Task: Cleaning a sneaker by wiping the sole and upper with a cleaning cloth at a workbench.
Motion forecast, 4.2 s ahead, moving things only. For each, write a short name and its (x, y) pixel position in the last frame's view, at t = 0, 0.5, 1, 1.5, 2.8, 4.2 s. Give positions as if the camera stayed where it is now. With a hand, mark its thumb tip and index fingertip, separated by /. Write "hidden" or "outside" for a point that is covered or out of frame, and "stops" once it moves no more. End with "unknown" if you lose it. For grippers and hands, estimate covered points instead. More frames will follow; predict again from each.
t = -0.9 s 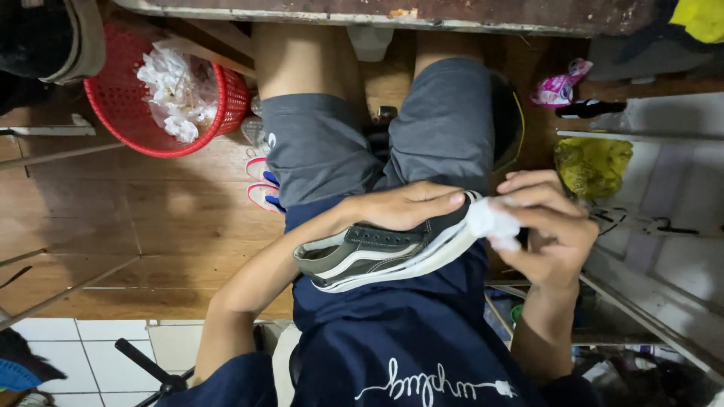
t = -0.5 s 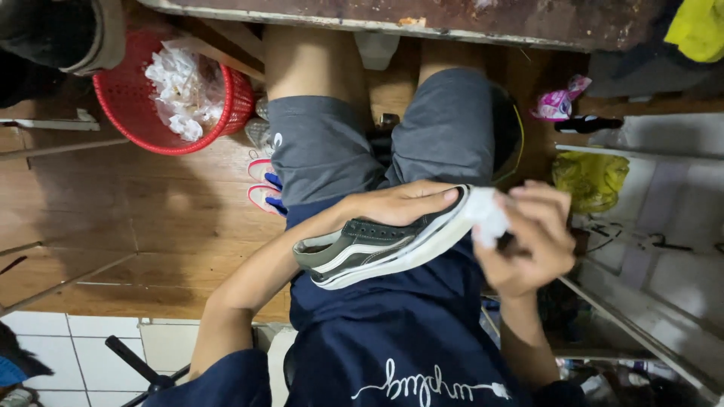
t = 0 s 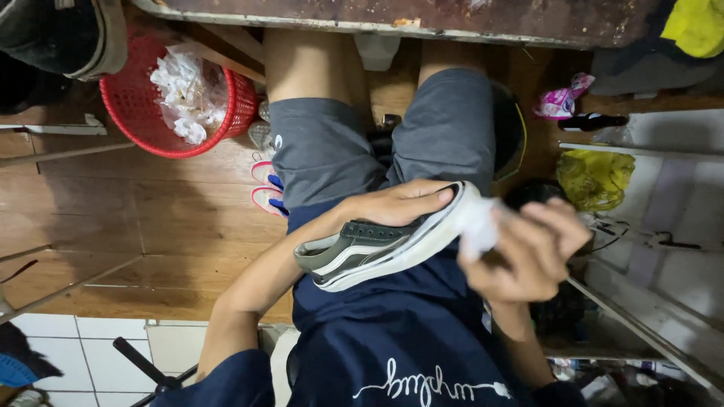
dark green sneaker with white stripe: (385, 244) (406, 228) (400, 212) (393, 233) (389, 242) (391, 243)
white cleaning cloth: (477, 225) (454, 234) (479, 195) (476, 200) (456, 246) (496, 219)
left hand: (453, 196)/(470, 211) (450, 176)/(474, 172) (428, 165)/(457, 153) (440, 179)/(465, 195) (462, 179)/(474, 214) (463, 190)/(472, 211)
right hand: (473, 227)/(490, 213) (449, 247)/(471, 232) (476, 196)/(479, 183) (469, 217)/(480, 196) (447, 252)/(454, 233) (484, 236)/(496, 214)

